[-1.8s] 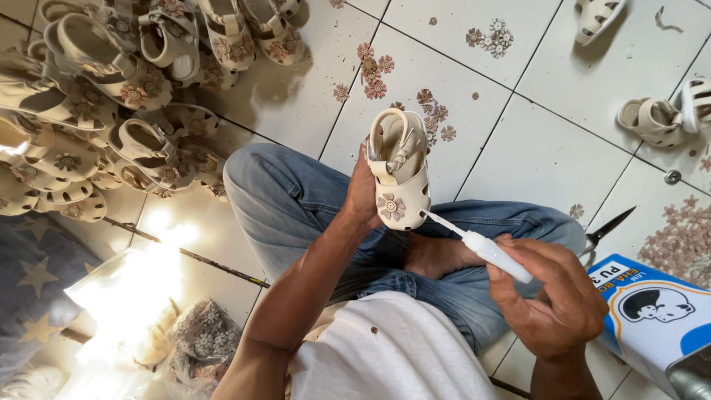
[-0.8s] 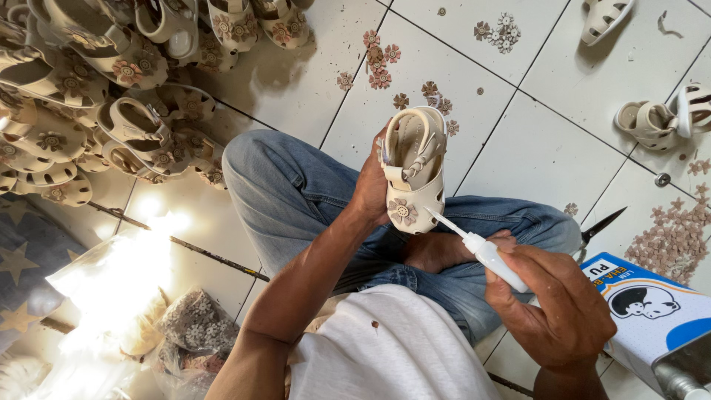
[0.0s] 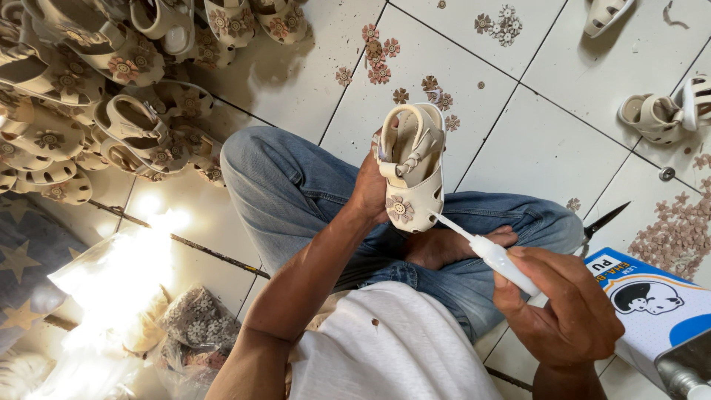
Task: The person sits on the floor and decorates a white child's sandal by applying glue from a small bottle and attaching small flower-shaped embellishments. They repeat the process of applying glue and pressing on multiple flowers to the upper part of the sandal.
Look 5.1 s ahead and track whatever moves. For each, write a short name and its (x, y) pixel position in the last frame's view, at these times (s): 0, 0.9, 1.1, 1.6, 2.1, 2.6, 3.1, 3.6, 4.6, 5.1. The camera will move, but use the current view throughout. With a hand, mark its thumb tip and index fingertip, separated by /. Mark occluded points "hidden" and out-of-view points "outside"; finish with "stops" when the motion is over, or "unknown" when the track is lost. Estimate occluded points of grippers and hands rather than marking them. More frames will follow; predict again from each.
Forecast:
white child's sandal: (412, 168) (412, 169) (412, 169) (406, 169) (394, 171) (334, 156) (338, 154) (336, 160) (342, 159) (342, 164)
small white glue bottle: (501, 263) (495, 254) (488, 256) (493, 258) (489, 249) (525, 127) (533, 114) stops
gray-brown flower embellishment: (483, 23) (483, 23) (483, 23) (483, 23) (483, 23) (483, 23) (483, 23) (480, 24) (479, 55) (479, 55)
left hand: (389, 132)/(420, 126) (382, 131)/(416, 125) (386, 130)/(419, 125) (383, 131)/(417, 128) (375, 139)/(406, 133) (322, 130)/(347, 121) (331, 131)/(351, 125) (315, 125)/(347, 131) (323, 126)/(351, 127) (318, 132)/(350, 132)
right hand: (501, 265)/(523, 256) (500, 253)/(517, 243) (491, 261)/(511, 251) (497, 255)/(512, 246) (484, 253)/(503, 241) (514, 123)/(525, 117) (509, 130)/(520, 126) (466, 28)/(479, 16) (438, 105)/(442, 103) (391, 52)/(402, 25)

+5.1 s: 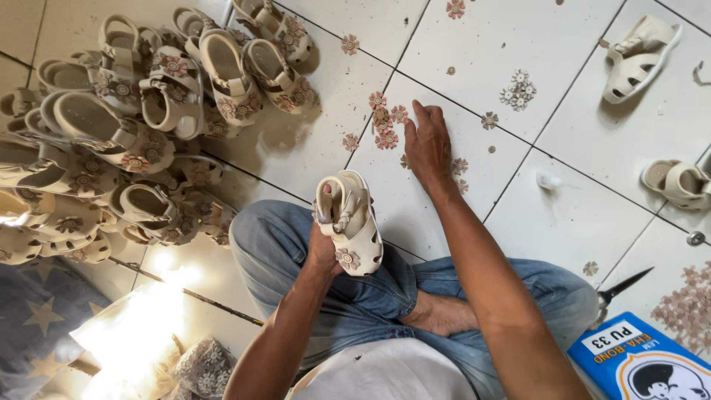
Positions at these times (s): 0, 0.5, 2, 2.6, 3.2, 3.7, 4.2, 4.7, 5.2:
white child's sandal: (349, 222) (351, 219) (344, 217) (354, 220) (362, 221) (389, 223) (397, 228) stops
beige flower embellishment: (461, 187) hidden hidden (454, 185) (446, 196) (419, 265) (416, 267) stops
pink flower embellishment: (399, 114) (407, 138) (386, 180) stops
left hand: (325, 191)/(358, 189) (328, 188)/(362, 184) (323, 190)/(353, 184) (335, 189)/(364, 188) (341, 190)/(371, 190) (369, 192)/(394, 186) (378, 190)/(405, 185) (374, 189)/(407, 193) (373, 192)/(410, 201)
right hand: (400, 111)/(411, 85) (399, 132)/(403, 126) (458, 153)/(462, 143) (447, 175)/(460, 169) (445, 189)/(447, 183) (433, 267)/(429, 262) (430, 269)/(427, 263) (427, 268)/(428, 265) (419, 271)/(433, 256)

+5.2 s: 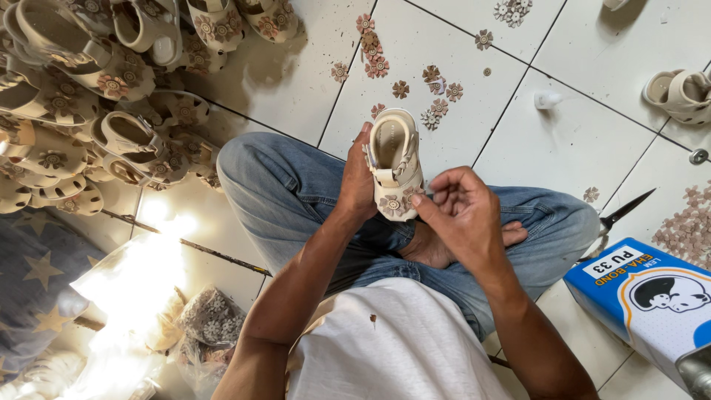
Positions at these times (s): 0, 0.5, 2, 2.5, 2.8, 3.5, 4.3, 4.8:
white child's sandal: (394, 164) (407, 191) (408, 226) (393, 224) (392, 222) (378, 163) (398, 132) (401, 139)
small white glue bottle: (545, 100) (545, 100) (545, 100) (545, 100) (545, 100) (545, 100) (528, 180) (514, 223)
beige flower embellishment: (411, 197) (411, 223) (399, 253) (389, 251) (388, 232) (386, 190) (433, 136) (447, 140)
left hand: (365, 125)/(404, 134) (400, 144)/(420, 173) (424, 184)/(417, 217) (404, 182)/(413, 207) (403, 177)/(409, 201) (365, 118)/(402, 144) (378, 150)/(385, 120) (385, 168)/(382, 125)
right hand: (415, 199)/(429, 185) (413, 231)/(414, 208) (398, 258)/(399, 259) (386, 257)/(387, 258) (380, 257)/(378, 256) (478, 154)/(492, 135) (516, 190)/(516, 174) (511, 224)/(530, 212)

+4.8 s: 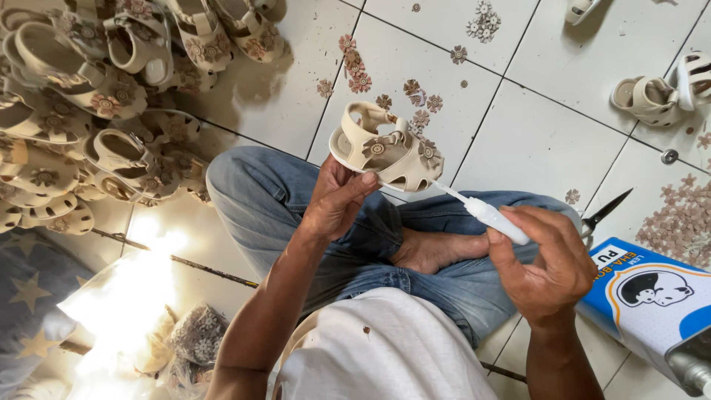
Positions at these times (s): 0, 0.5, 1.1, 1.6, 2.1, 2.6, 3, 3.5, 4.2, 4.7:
white child's sandal: (386, 148) (386, 150) (388, 152) (388, 153) (387, 155) (388, 155) (387, 153) (388, 153) (387, 157) (364, 149)
small white glue bottle: (493, 219) (481, 213) (483, 214) (475, 215) (477, 216) (475, 214) (483, 216) (475, 214) (474, 213) (507, 201)
beige flower embellishment: (429, 147) (429, 148) (430, 151) (430, 152) (431, 153) (431, 154) (428, 152) (429, 153) (428, 156) (403, 146)
left hand: (371, 176)/(367, 136) (372, 177)/(371, 139) (374, 178)/(373, 140) (374, 181)/(373, 143) (374, 179)/(375, 145) (375, 181)/(374, 144) (371, 179)/(372, 143) (371, 181)/(372, 148) (370, 184)/(372, 150) (346, 175)/(346, 145)
right hand: (494, 223)/(510, 210) (485, 218)/(501, 205) (485, 221)/(500, 209) (481, 224)/(495, 208) (482, 226)/(496, 209) (480, 225)/(493, 209) (486, 225)/(501, 212) (479, 224)/(494, 209) (476, 225)/(489, 209) (504, 218)/(515, 201)

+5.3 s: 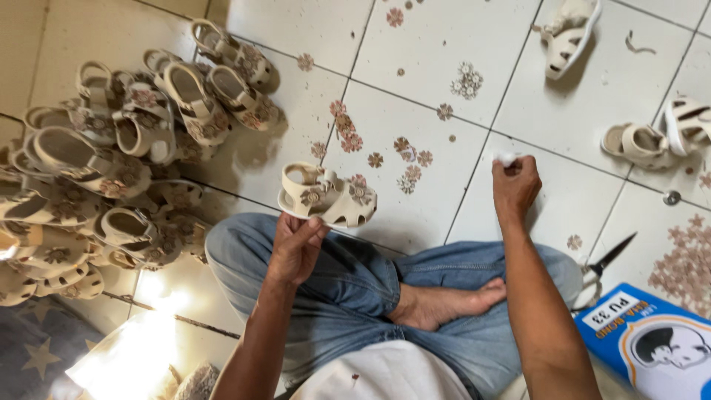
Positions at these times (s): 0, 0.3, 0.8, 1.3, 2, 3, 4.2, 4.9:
white child's sandal: (327, 196) (327, 198) (329, 198) (336, 196) (339, 192) (342, 196) (361, 209) (370, 220)
pink flower embellishment: hidden hidden hidden (406, 205) (373, 218) (371, 212) (370, 236) (359, 249)
left hand: (317, 218)/(316, 188) (318, 217)/(316, 188) (320, 218)/(318, 188) (325, 219)/(324, 186) (330, 218)/(325, 183) (335, 223)/(330, 187) (334, 209)/(357, 191) (351, 202)/(376, 208)
right hand: (493, 150)/(511, 150) (496, 164)/(514, 159) (365, 188)/(359, 166) (402, 206)/(404, 191) (384, 224)/(386, 219) (378, 214)/(385, 216) (404, 229)/(409, 208) (355, 254)/(361, 245)

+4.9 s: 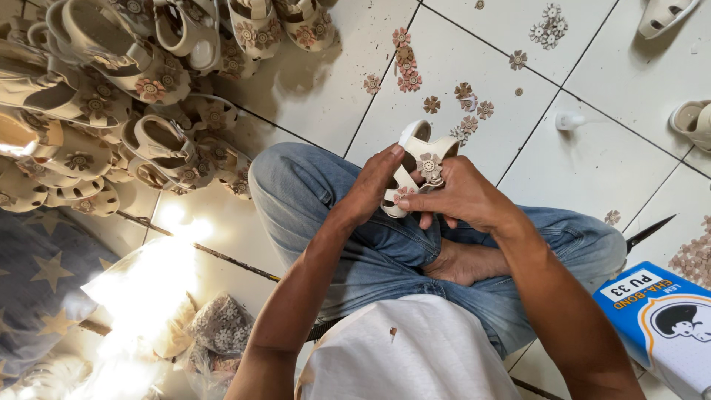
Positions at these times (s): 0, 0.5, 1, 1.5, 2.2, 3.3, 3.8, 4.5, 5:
white child's sandal: (417, 169) (417, 179) (416, 179) (408, 163) (404, 155) (401, 147) (409, 165) (407, 171) (425, 183)
beige flower embellishment: hidden hidden hidden hidden (411, 185) (418, 174) (426, 188) (427, 194) hidden
pink flower embellishment: (403, 198) (400, 207) (400, 204) (394, 183) (393, 176) (384, 172) (398, 192) (398, 197) (417, 206)
left hand: (399, 147)/(417, 159) (403, 159)/(421, 169) (405, 158)/(421, 174) (383, 139)/(412, 145) (375, 136)/(404, 140) (365, 128)/(413, 133) (386, 143)/(419, 150) (379, 150)/(421, 157) (391, 159)/(430, 162)
right hand: (401, 202)/(404, 194) (402, 210)/(402, 206) (400, 200)/(403, 196) (405, 200)/(408, 179) (426, 195)/(431, 187) (467, 194)/(465, 173) (431, 204)/(457, 162) (453, 199)/(476, 167) (434, 193)/(440, 175)

